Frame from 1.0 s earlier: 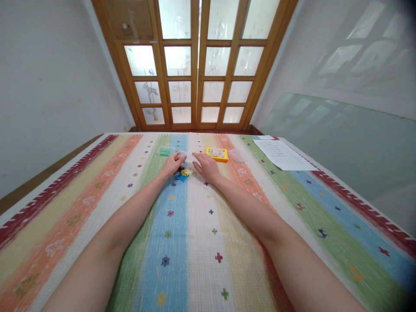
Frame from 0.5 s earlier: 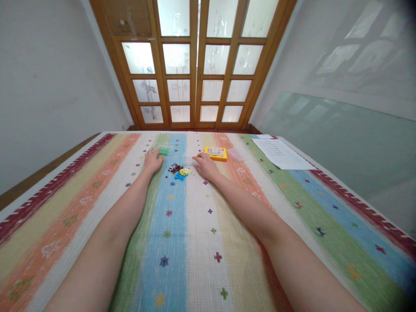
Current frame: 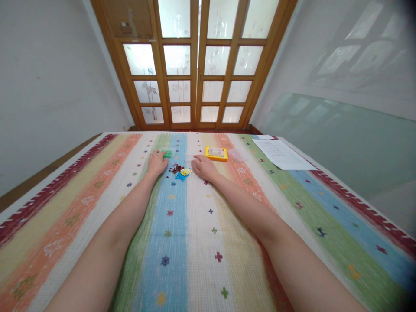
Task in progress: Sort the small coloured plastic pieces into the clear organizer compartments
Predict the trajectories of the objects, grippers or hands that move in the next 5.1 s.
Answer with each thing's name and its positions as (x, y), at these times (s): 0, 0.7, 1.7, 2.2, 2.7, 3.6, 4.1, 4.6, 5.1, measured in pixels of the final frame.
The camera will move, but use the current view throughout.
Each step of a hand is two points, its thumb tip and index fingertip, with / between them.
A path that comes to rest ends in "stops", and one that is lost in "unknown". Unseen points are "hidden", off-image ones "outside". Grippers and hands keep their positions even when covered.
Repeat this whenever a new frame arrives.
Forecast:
clear plastic container: (168, 154) (174, 156) (180, 157) (185, 161) (187, 159) (177, 159) (178, 162) (183, 162) (178, 157)
left hand: (165, 159)/(165, 153) (173, 161)/(170, 152) (177, 158)/(174, 150) (189, 162)/(186, 154) (189, 165)/(188, 152) (166, 166)/(177, 152) (166, 171)/(177, 161) (170, 171)/(182, 166) (179, 164)/(183, 147)
right hand: (193, 167)/(192, 164) (196, 164)/(195, 161) (193, 162)/(191, 156) (193, 163)/(190, 160) (196, 159)/(192, 156) (188, 168)/(185, 164) (193, 164)/(192, 166) (196, 160)/(193, 158) (195, 158)/(192, 157)

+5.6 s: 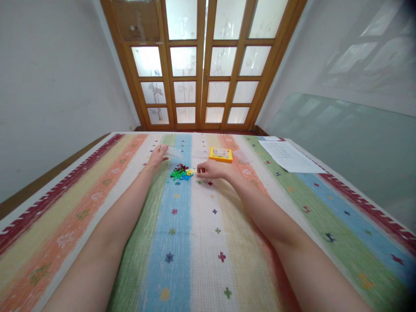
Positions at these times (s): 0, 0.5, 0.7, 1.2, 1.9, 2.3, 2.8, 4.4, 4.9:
yellow cardboard box: (221, 154) (221, 154) (221, 154) (221, 154) (221, 154) (221, 154) (221, 154) (162, 153) (162, 153)
clear plastic container: (172, 153) (169, 153) (171, 154) (185, 158) (189, 159) (194, 152) (201, 152) hidden (141, 153)
clear plastic container: (240, 156) (240, 156) (240, 156) (240, 156) (240, 156) (239, 156) (239, 156) (180, 152) (182, 152)
left hand: (168, 147)/(167, 149) (163, 147)/(163, 151) (166, 149)/(165, 151) (180, 152)/(180, 154) (188, 156)/(187, 156) (187, 149)/(185, 147) (195, 150)/(199, 144) unknown
right hand: (199, 175)/(200, 176) (197, 179)/(195, 180) (186, 175)/(185, 174) (192, 163)/(192, 154) (194, 164)/(192, 157) (240, 153)/(242, 150) (245, 159)/(243, 158) (181, 155)/(181, 149) (198, 160)/(195, 162)

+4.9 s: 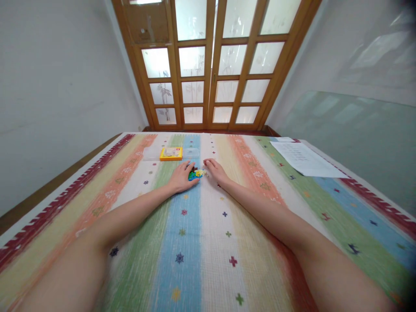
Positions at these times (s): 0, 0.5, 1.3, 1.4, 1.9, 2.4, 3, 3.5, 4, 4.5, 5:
pile of small coloured plastic pieces: (195, 174) (199, 174) (185, 175) (185, 175) (195, 176) (197, 175) (197, 177) (200, 175) hidden hidden hidden
left hand: (198, 180)/(195, 165) (204, 180)/(204, 170) (204, 171)/(204, 170) (203, 171)/(203, 171) (202, 179)/(199, 170) (202, 178)/(200, 168) (203, 178)/(206, 173) (207, 180)/(207, 175) (206, 173)/(205, 174) stops
right hand: (208, 162)/(205, 163) (222, 154)/(218, 157) (223, 156)/(219, 160) (222, 157)/(218, 161) (213, 160)/(210, 163) (207, 155)/(202, 156) (223, 156)/(217, 160) (222, 156)/(216, 162) (222, 156)/(216, 162) stops

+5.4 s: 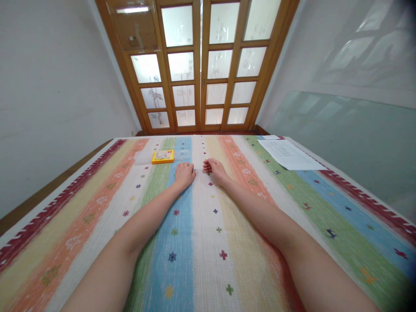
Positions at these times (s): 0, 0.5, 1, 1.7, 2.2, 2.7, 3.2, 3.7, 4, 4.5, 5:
yellow cardboard box: (163, 156) (163, 156) (163, 156) (163, 156) (163, 156) (163, 156) (163, 156) (163, 156) (163, 156) (157, 158) (152, 158)
clear plastic container: (144, 157) (144, 157) (144, 157) (144, 157) (144, 157) (144, 157) (144, 157) (144, 157) (144, 157) (137, 157) (132, 157)
clear plastic container: (183, 154) (183, 154) (183, 154) (183, 154) (183, 154) (183, 154) (183, 154) (183, 154) (182, 155) (176, 157) (171, 158)
left hand: (193, 171)/(193, 172) (191, 170)/(190, 172) (179, 172)/(178, 173) (154, 175)/(154, 176) (156, 174)/(153, 175) (151, 175)/(151, 175) (154, 177)/(153, 174) (153, 177)/(151, 171) (152, 175)/(152, 171) stops
right hand: (208, 159)/(205, 164) (197, 171)/(193, 168) (187, 179)/(182, 171) (159, 175)/(157, 168) (170, 168)/(167, 165) (186, 170)/(184, 172) (186, 170)/(184, 173) (189, 162)/(190, 157) (182, 164)/(185, 156) (179, 165)/(180, 158) (173, 168)/(174, 159)

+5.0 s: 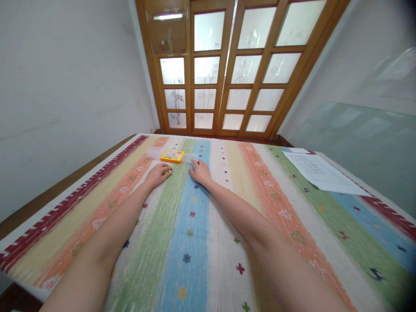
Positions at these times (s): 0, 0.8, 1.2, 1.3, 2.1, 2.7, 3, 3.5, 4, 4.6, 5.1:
left hand: (172, 173)/(173, 170) (172, 173)/(170, 167) (171, 173)/(169, 165) (172, 174)/(170, 166) (171, 173)/(171, 167) (174, 171)/(172, 167) (176, 171)/(175, 167) (208, 184)/(208, 174) (207, 175)/(205, 166) (206, 172)/(202, 163) (209, 183)/(208, 172)
right hand: (191, 169)/(192, 160) (190, 169)/(193, 159) (189, 169)/(193, 159) (189, 170)/(192, 160) (193, 172)/(196, 161) (213, 186)/(211, 176) (212, 186)/(210, 178) (218, 183)/(217, 175) stops

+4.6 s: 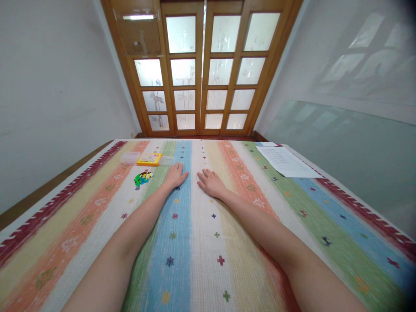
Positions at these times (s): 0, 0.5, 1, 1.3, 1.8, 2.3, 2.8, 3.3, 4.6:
left hand: (187, 172)/(183, 164) (190, 183)/(190, 173) (194, 184)/(193, 174) (194, 185)/(193, 173) (194, 189)/(193, 175) (194, 191)/(194, 177) stops

